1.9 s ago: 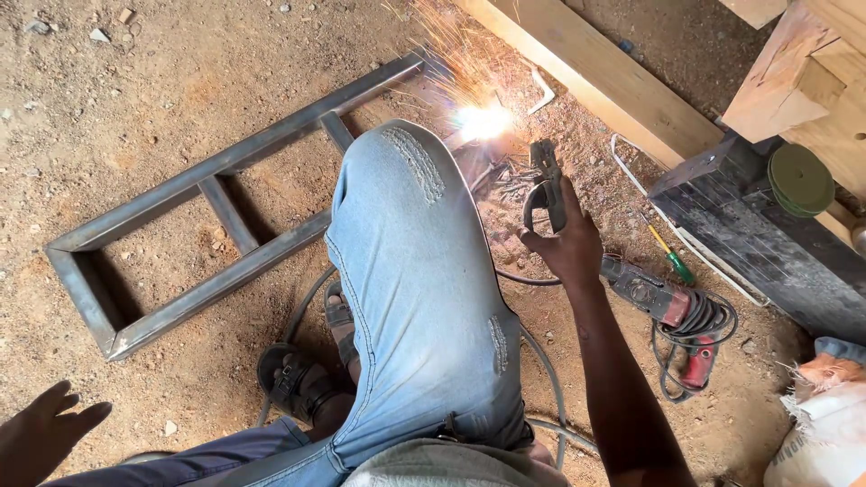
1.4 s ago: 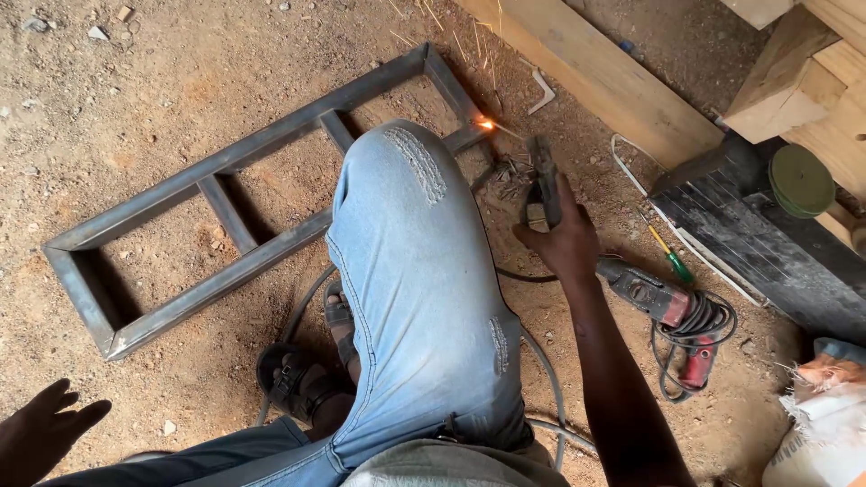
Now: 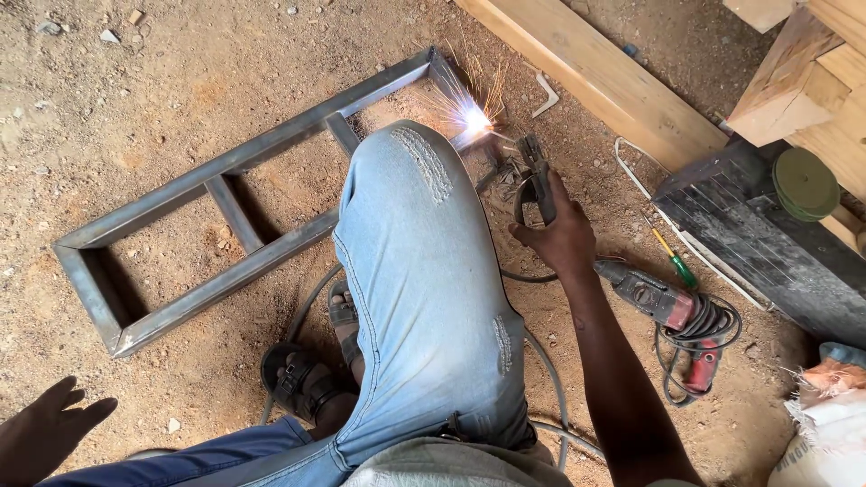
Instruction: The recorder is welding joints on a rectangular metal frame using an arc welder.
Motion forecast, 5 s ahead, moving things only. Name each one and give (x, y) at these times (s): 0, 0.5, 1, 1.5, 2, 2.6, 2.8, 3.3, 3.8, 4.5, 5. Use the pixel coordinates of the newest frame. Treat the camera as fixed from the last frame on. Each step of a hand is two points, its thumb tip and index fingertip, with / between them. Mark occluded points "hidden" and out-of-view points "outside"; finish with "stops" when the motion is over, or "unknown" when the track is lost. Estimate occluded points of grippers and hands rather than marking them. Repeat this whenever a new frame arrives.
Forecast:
welding electrode holder with rod: (540, 180) (540, 175) (541, 177) (541, 176) (542, 174) (508, 147) (474, 144) (395, 135) (392, 137) (387, 136) (393, 141)
left hand: (112, 402)/(64, 385) (110, 401)/(61, 385) (110, 402)/(60, 385) (114, 401)/(64, 387) (116, 403)/(65, 389) (125, 410)/(81, 390) (127, 413)/(81, 396) (130, 423)/(82, 407) (136, 424)/(89, 408) (137, 427)/(91, 409) (140, 424)/(96, 408)
right hand: (509, 230)/(555, 169) (510, 226)/(556, 164) (509, 230)/(555, 167) (511, 229)/(557, 166) (511, 227)/(558, 162) (481, 215)/(489, 157) (474, 211)/(475, 164) (405, 186)/(403, 117) (404, 189)/(399, 124) stops

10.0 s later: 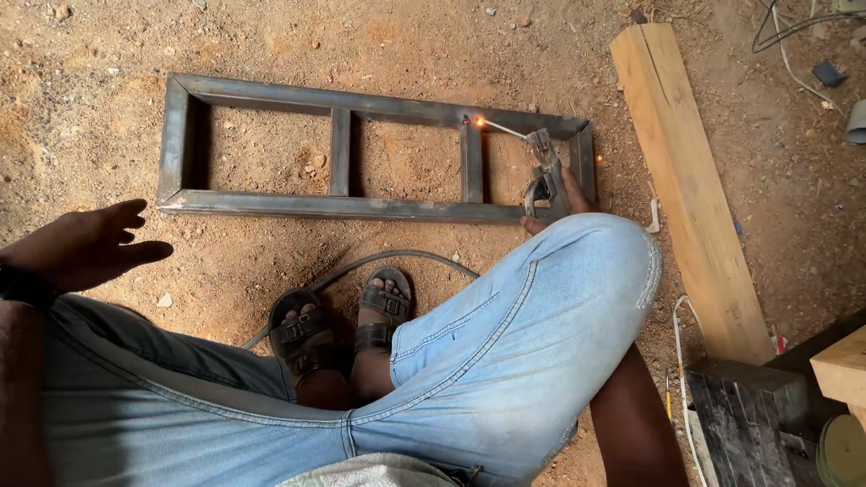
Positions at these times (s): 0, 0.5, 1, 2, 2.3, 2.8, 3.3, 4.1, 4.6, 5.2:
right hand: (522, 280)/(554, 234) (524, 232)/(561, 178) (519, 225)/(555, 169) stops

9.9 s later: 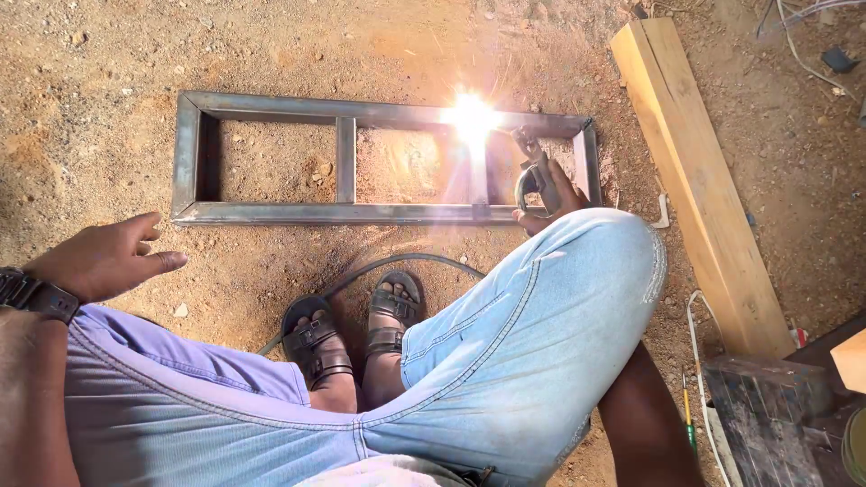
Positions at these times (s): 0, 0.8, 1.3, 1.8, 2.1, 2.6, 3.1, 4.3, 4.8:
welding electrode holder with rod: (539, 170) (554, 204) (541, 209) (542, 212) (538, 215) hidden hidden hidden hidden
left hand: (183, 259)/(153, 220) (185, 238)/(154, 197) (182, 245)/(146, 204) (186, 250)/(153, 215) stops
right hand: (519, 216)/(557, 161) (559, 278)/(577, 237) (615, 281)/(605, 251) (635, 275)/(614, 254) (621, 277)/(611, 253) unknown

